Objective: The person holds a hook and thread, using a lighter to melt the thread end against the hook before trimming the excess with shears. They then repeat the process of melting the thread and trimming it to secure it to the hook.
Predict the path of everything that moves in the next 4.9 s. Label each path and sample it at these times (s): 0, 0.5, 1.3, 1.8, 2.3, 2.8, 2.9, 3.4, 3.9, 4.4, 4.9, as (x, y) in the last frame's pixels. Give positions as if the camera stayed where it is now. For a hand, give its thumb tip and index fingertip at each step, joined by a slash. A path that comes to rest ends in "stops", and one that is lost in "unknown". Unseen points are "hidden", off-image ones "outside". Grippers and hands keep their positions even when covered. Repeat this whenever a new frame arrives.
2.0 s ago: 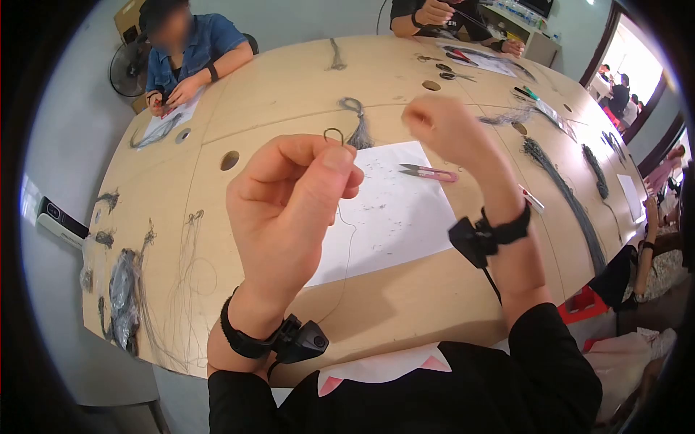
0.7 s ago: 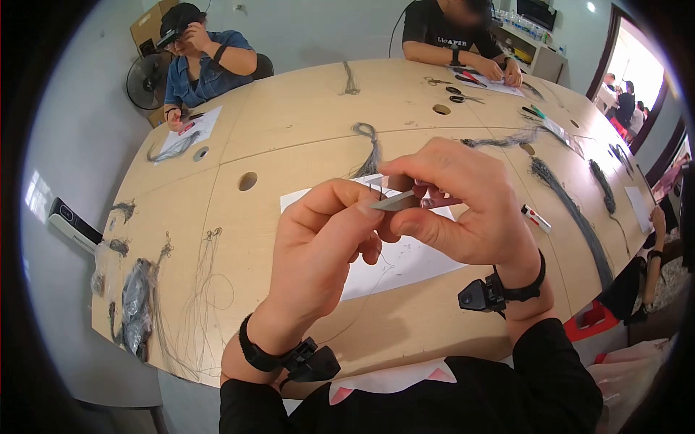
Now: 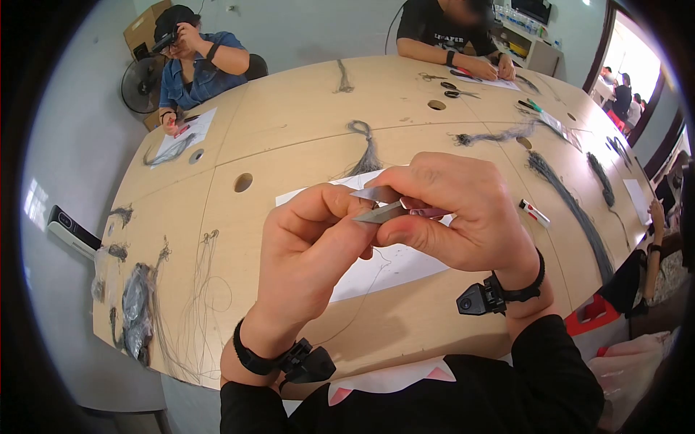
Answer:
pink thread snips: (402, 204) (399, 207) (408, 211) (408, 214) (415, 212) (412, 215) (413, 211) (434, 210) (435, 198) (411, 217) (414, 216)
left hand: (359, 219)/(366, 217) (360, 219)/(366, 215) (373, 227)/(376, 223) (376, 238)/(378, 230) (375, 231)/(374, 225) (381, 235)/(381, 227) (384, 235)/(381, 228) (382, 230)/(377, 223) (366, 222)/(368, 215) (374, 239)/(378, 227) (372, 237)/(374, 227)
right hand: (385, 240)/(387, 190) (382, 235)/(383, 202) (391, 244)/(389, 201) (393, 244)/(393, 201) (397, 256)/(393, 194) (397, 244)/(398, 203) (400, 240)/(401, 199) (415, 227)/(404, 203) (410, 236)/(412, 188) (391, 256)/(394, 203) (394, 255)/(401, 206)

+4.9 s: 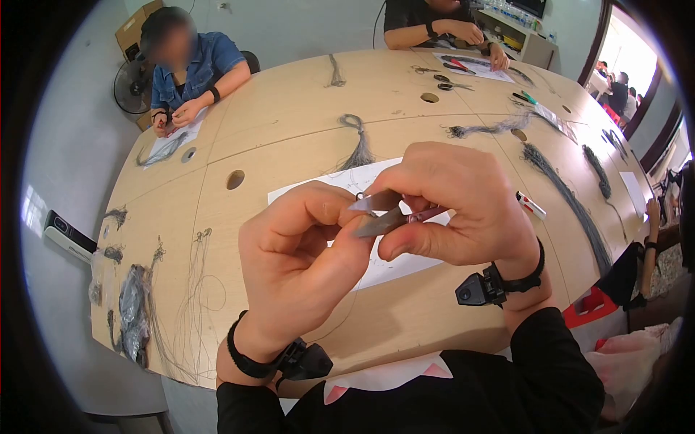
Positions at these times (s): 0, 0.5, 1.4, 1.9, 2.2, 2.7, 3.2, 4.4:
fishing hook with thread: (362, 196) (375, 201) (361, 195) (370, 209) (357, 198) hidden hidden (363, 199)
pink thread snips: (403, 209) (420, 201) (430, 203) (399, 209) (402, 206) (396, 213) (394, 211) (428, 190)
right hand: (383, 251)/(389, 199) (389, 243)/(393, 183) (400, 215)/(403, 187) (371, 261)/(370, 186) (374, 254)/(375, 188) (368, 261)/(370, 203) (371, 268)/(360, 189) (387, 230)/(397, 184)

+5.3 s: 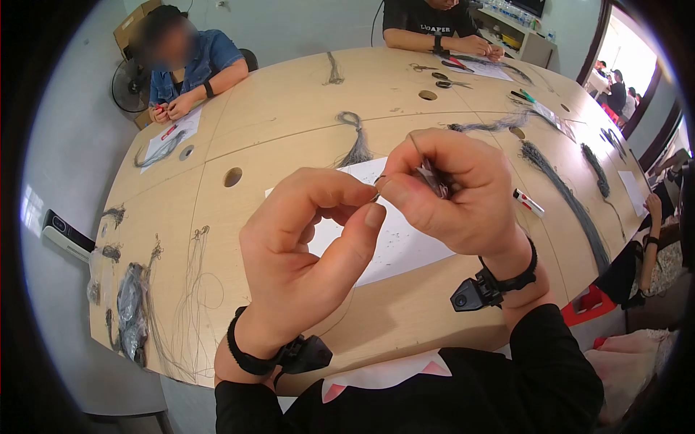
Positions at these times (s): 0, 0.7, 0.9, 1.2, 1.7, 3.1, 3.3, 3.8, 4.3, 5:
fishing hook with thread: (379, 184) (369, 182) (372, 186) (351, 179) (365, 194) (365, 194) (371, 196) (354, 183) (339, 171) (316, 176)
pink thread snips: (432, 174) (434, 194) (429, 202) (429, 178) (394, 207) (433, 182) (439, 189) (425, 181) (414, 207) (398, 242)
left hand: (369, 212)/(361, 197) (362, 210)/(356, 201) (361, 212)/(355, 203) (348, 208)/(343, 200) (350, 218)/(351, 210) (363, 228)/(360, 221) (364, 226)/(358, 215) (367, 217)/(362, 207) (336, 185)/(339, 171) (316, 203)/(311, 185)
right hand: (395, 190)/(397, 180) (405, 201)/(399, 190) (406, 198)/(400, 188) (389, 208)/(397, 184) (362, 269)/(380, 191) (383, 232)/(391, 195) (382, 213)/(391, 190) (390, 192)/(387, 186) (394, 189)/(408, 187) (523, 193)/(525, 193)

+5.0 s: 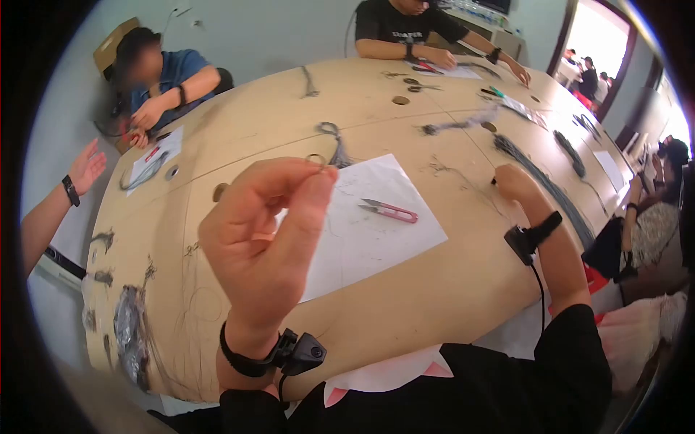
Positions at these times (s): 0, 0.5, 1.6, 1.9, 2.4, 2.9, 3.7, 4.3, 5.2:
fishing hook with thread: (318, 162) (292, 166) (339, 164) (344, 165) (347, 169) (347, 167) (345, 167) (354, 172) (356, 180)
white and red lighter with black top: (496, 182) (412, 136) (402, 172) (398, 171) (397, 171) (396, 171) (399, 172) (422, 154) (398, 182)
left hand: (319, 184)/(314, 170) (295, 192)/(294, 173) (339, 184)/(336, 171) (342, 184)/(341, 172) (347, 187)/(342, 175) (347, 188)/(342, 175) (345, 189)/(343, 175) (352, 188)/(348, 178) (351, 199)/(350, 185)
right hand: (499, 181)/(501, 180) (399, 150)/(365, 128) (395, 141)/(393, 193) (395, 143)/(364, 191) (390, 146)/(381, 193) (388, 149)/(378, 194) (392, 145)/(386, 194) (376, 181)/(367, 169) (392, 155)/(388, 207)

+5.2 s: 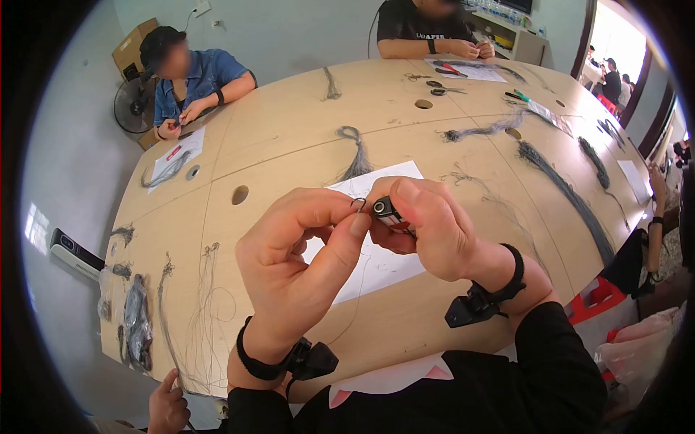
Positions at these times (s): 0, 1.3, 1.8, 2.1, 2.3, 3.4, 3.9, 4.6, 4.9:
fishing hook with thread: (361, 204) (364, 211) (365, 213) (365, 214) (365, 214) (383, 210) (375, 206) (382, 209) (371, 202)
white and red lighter with black top: (395, 219) (392, 222) (393, 223) (393, 223) (393, 224) (420, 226) (430, 201) (408, 226) (419, 208)
left hand: (355, 224)/(353, 209) (359, 229)/(355, 217) (359, 231)/(356, 220) (359, 232)/(356, 220) (359, 231)/(356, 220) (375, 231)/(373, 222) (371, 227)/(369, 219) (377, 227)/(376, 222) (366, 219)/(372, 220)
right hand: (397, 180)/(394, 232) (396, 182)/(383, 233) (398, 183)/(388, 234) (399, 185)/(387, 234) (399, 185)/(387, 234) (394, 221)/(406, 211) (389, 218)/(394, 199) (390, 226)/(411, 211) (403, 208)/(408, 193)

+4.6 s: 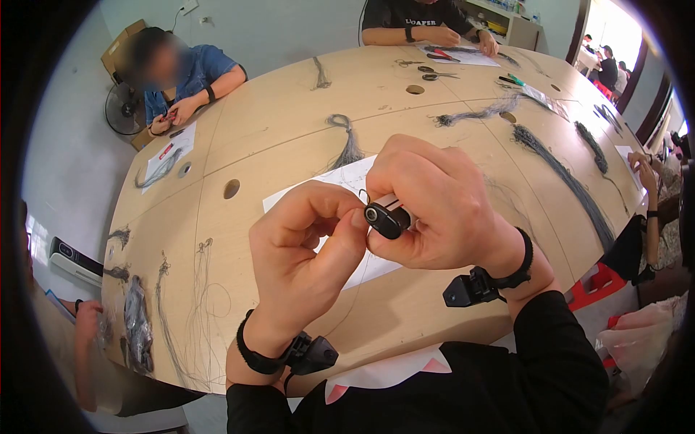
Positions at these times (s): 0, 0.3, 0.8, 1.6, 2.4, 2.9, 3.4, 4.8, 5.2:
fishing hook with thread: (364, 196) (351, 190) (349, 196) (357, 194) (358, 191) (353, 189) (373, 202) (353, 191) (370, 201)
white and red lighter with black top: (392, 214) (403, 194) (407, 229) (397, 242) (421, 232) (438, 210) (424, 236) (439, 185) (403, 222)
left hand: (359, 216)/(357, 211) (346, 208)/(352, 209) (348, 213)/(353, 214) (351, 214)/(354, 211) (352, 217)/(353, 205) (344, 211)/(357, 204) (366, 222)/(367, 215) (346, 211)/(354, 202) (360, 217)/(358, 209)
right hand: (374, 215)/(394, 198) (387, 194)/(389, 179) (383, 197)/(370, 190) (377, 216)/(381, 198) (391, 198)/(380, 189) (392, 199)/(384, 187) (394, 209)/(390, 201) (385, 190)/(375, 178) (381, 209)/(390, 194)

